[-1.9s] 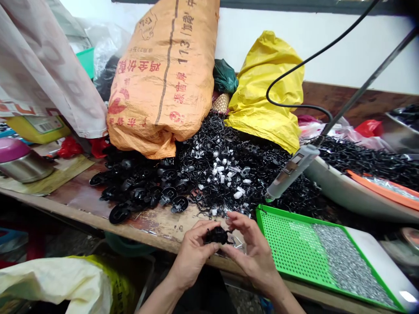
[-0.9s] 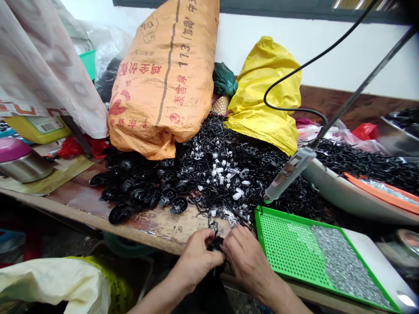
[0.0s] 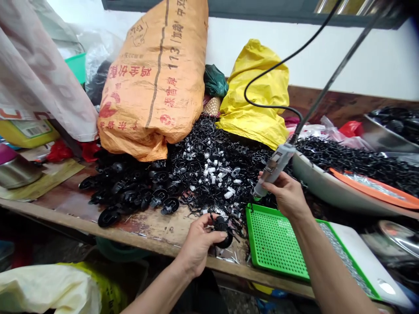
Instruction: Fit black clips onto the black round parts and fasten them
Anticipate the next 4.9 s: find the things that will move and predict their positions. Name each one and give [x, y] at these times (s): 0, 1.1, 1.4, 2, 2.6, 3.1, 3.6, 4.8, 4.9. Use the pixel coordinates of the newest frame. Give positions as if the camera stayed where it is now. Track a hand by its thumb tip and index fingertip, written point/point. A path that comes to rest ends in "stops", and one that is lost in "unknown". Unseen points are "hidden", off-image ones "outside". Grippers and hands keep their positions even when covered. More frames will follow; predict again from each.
black round plastic part with clips: [222, 232] [247, 252] [247, 253] [246, 251] [245, 252] [248, 257] stops
grey electric screwdriver: [274, 170] [336, 195] [331, 197] [380, 232] [372, 235] [381, 254] [342, 203] [375, 250] [373, 249]
left hand: [227, 236]/[223, 222] [251, 249]/[250, 237] [250, 250]/[249, 238] [251, 250]/[248, 238] [252, 255]/[250, 241] [256, 259]/[256, 247] [254, 264]/[253, 242] [258, 257]/[254, 244] [258, 258]/[255, 244]
right hand: [261, 181]/[264, 172] [302, 192]/[315, 181] [299, 194]/[311, 183] [337, 221]/[344, 199] [328, 231]/[331, 204] [333, 254]/[340, 229] [309, 199]/[321, 188] [341, 240]/[344, 213] [333, 240]/[335, 210]

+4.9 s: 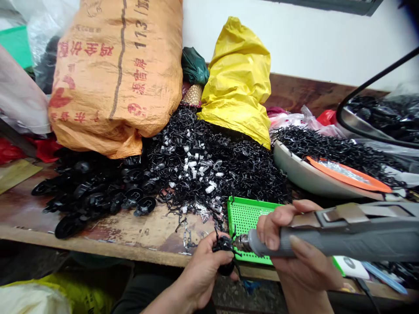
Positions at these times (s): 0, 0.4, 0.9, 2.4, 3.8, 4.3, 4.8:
black round plastic part with clips: [224, 255] [226, 258] [219, 250] [215, 244] hidden hidden hidden
grey electric screwdriver: [340, 235] [331, 239] [352, 213] [321, 238] [253, 161] stops
black round plastic part: [145, 206] [145, 206] [145, 206] [145, 206] [145, 206] [145, 206] [153, 220]
left hand: [234, 256]/[231, 241] [235, 260]/[235, 246] [227, 255]/[227, 239] [222, 242]/[221, 228] unknown
right hand: [302, 239]/[305, 206] [282, 239]/[292, 213] [294, 210]/[303, 193] [277, 245]/[282, 213] unknown

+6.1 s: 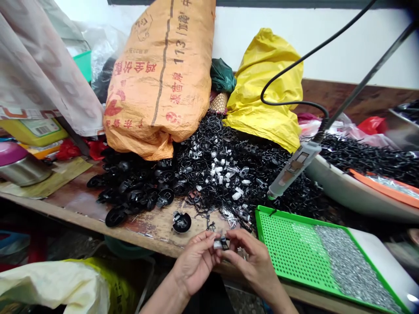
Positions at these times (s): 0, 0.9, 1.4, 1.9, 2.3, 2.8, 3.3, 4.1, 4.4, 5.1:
small black and white plastic insert: [221, 244] [221, 258] [207, 240] [210, 238] [210, 238] [208, 239] [215, 238] [221, 245] [221, 246] [223, 249]
left hand: [217, 237]/[216, 237] [227, 266]/[213, 258] [212, 244]/[206, 231] [214, 244]/[210, 233] [215, 244]/[211, 233] [214, 245]/[210, 234] [220, 242]/[217, 230] [225, 252]/[228, 242] [227, 255]/[228, 245] [228, 257]/[230, 249]
right hand: [226, 252]/[225, 240] [220, 269]/[219, 262] [237, 218]/[236, 225] [235, 219]/[233, 223] [238, 215]/[237, 219] [234, 211]/[236, 214] [226, 242]/[220, 245] [234, 249]/[227, 233] [234, 250]/[228, 235] [237, 252]/[232, 237]

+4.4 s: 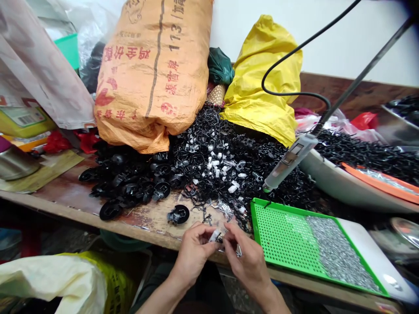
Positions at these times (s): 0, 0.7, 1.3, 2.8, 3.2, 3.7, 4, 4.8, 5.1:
black round plastic part: [179, 214] [179, 214] [179, 214] [179, 214] [182, 216] [206, 248] [211, 251] [187, 231] [190, 231]
small black and white plastic insert: [217, 236] [219, 239] [221, 238] [223, 237] [222, 242] [214, 249] [217, 251] [183, 220] [187, 221]
left hand: [223, 245]/[224, 235] [223, 247]/[226, 239] [226, 248]/[227, 239] [208, 237]/[202, 227] [187, 219]/[179, 207] [208, 273]/[218, 231] [215, 269]/[225, 234] [190, 222]/[188, 214] [193, 225]/[191, 216]
right hand: [230, 240]/[225, 226] [233, 242]/[228, 228] [234, 244]/[227, 230] [226, 244]/[225, 233] [223, 247]/[225, 240] [213, 258]/[216, 245] [221, 256]/[219, 248] [208, 226]/[200, 229] [215, 211]/[210, 213]

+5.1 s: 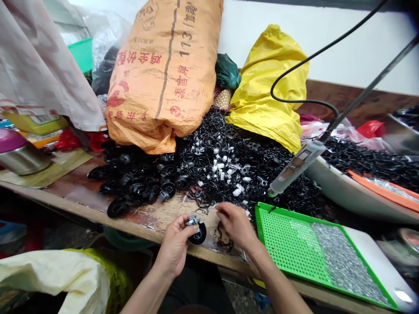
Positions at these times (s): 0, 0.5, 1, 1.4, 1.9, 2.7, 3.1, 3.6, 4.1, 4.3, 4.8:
black round plastic part: [196, 231] [215, 236] [218, 236] [218, 240] [218, 243] [199, 236] [198, 235] [199, 235] [207, 236] [215, 239] [208, 228]
small black and white plastic insert: [193, 222] [211, 226] [215, 226] hidden hidden hidden hidden hidden hidden hidden hidden
thin curved black clip: hidden hidden [230, 226] [222, 229] [218, 235] hidden hidden hidden hidden hidden hidden
left hand: [200, 225]/[197, 217] [217, 233]/[216, 222] [220, 234]/[220, 221] [225, 241]/[226, 229] [224, 246]/[221, 233] [201, 233]/[201, 224] [200, 235]/[202, 224] [200, 235]/[202, 224] [209, 238]/[215, 227] [218, 241]/[228, 230] [209, 226]/[207, 215]
right hand: [220, 213]/[216, 215] [224, 225]/[221, 225] [234, 234]/[229, 229] [225, 246]/[219, 233] [216, 253]/[217, 237] [214, 209]/[209, 209] [207, 188]/[205, 192] [201, 191]/[202, 195] [219, 198]/[222, 206] [214, 215]/[216, 222] [219, 218]/[216, 211]

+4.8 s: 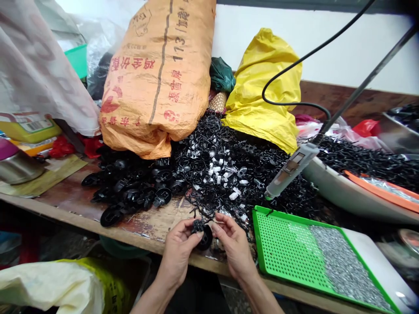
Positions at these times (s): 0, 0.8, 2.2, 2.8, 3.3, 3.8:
black round plastic part: [203, 236] [219, 264] [217, 253] [211, 245] [208, 248] [208, 263]
thin curved black clip: hidden hidden hidden [233, 208] [223, 231] [222, 252]
left hand: [204, 233]/[202, 222] [223, 262]/[225, 249] [219, 249]/[216, 239] [210, 238]/[207, 226] [209, 239]/[207, 228] [209, 275]/[215, 257]
right hand: [214, 225]/[212, 217] [227, 250]/[227, 252] [254, 202]/[252, 204] [233, 210]/[234, 210] [221, 248]/[220, 243] [222, 282]/[220, 282]

